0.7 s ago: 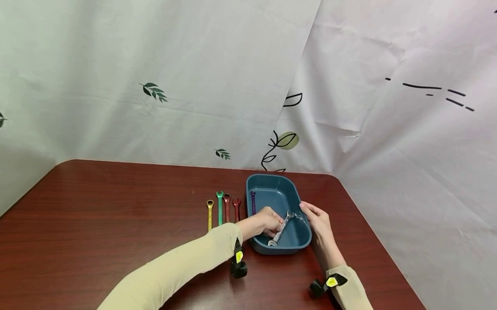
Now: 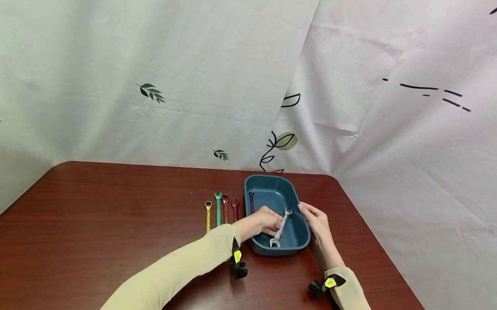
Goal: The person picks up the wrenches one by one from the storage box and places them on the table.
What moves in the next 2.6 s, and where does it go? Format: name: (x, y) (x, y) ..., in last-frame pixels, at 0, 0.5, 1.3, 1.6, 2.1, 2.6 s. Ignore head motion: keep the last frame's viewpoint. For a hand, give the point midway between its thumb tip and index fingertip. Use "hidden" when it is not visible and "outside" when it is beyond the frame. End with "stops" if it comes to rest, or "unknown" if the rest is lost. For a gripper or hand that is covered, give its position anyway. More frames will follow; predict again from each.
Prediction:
silver open-end wrench: (282, 226) (282, 224) (282, 217) (282, 215) (281, 214) (280, 212)
left hand: (281, 228) (283, 223) (282, 214) (281, 213) (281, 210) (279, 207)

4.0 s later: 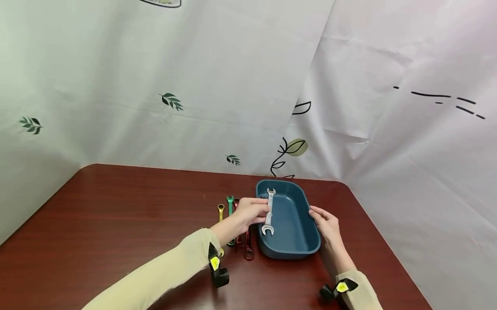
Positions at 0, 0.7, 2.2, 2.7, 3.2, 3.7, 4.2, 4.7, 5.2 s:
silver open-end wrench: (269, 211) (256, 214) (233, 226) (223, 226) (217, 222) stops
left hand: (268, 206) (254, 208) (228, 223) (218, 223) (211, 221) (208, 218) (206, 218) stops

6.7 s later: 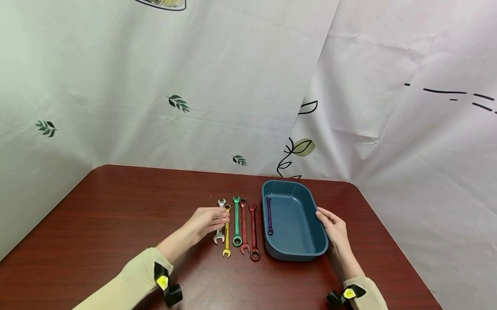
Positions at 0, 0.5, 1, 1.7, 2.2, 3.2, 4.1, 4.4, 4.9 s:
left hand: (221, 214) (231, 213) (247, 212) (263, 208) (268, 206) (279, 202) stops

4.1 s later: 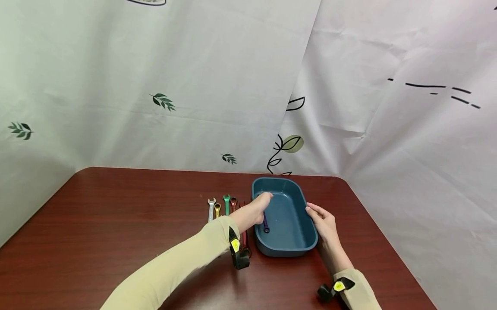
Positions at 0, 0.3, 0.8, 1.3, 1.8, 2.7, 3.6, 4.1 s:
purple wrench: (263, 215) (265, 215) (268, 214) (272, 213) (278, 215) (281, 219) (284, 225) (283, 224)
left hand: (269, 199) (269, 199) (268, 199) (269, 199) (274, 204) (282, 217) (283, 230) (282, 233)

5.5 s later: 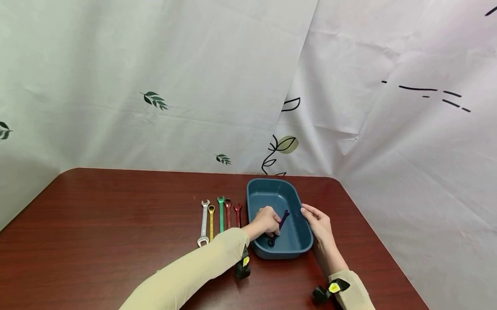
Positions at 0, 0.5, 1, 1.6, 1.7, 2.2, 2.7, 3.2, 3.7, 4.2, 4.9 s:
purple wrench: (280, 227) (281, 227) (283, 224) (284, 216) (284, 215) (283, 210) (283, 206) (282, 205) (277, 209) (267, 211) (245, 212)
left hand: (278, 233) (281, 232) (283, 228) (283, 218) (283, 217) (282, 210) (283, 206) (282, 204) (276, 208) (265, 210) (242, 211)

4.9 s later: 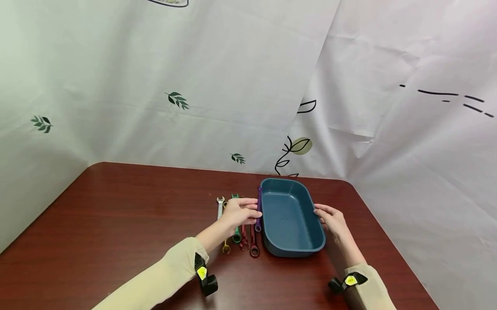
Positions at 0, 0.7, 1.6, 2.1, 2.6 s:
purple wrench: (259, 209) (242, 213) (222, 215) (211, 216) hidden
left hand: (257, 208) (240, 213) unknown

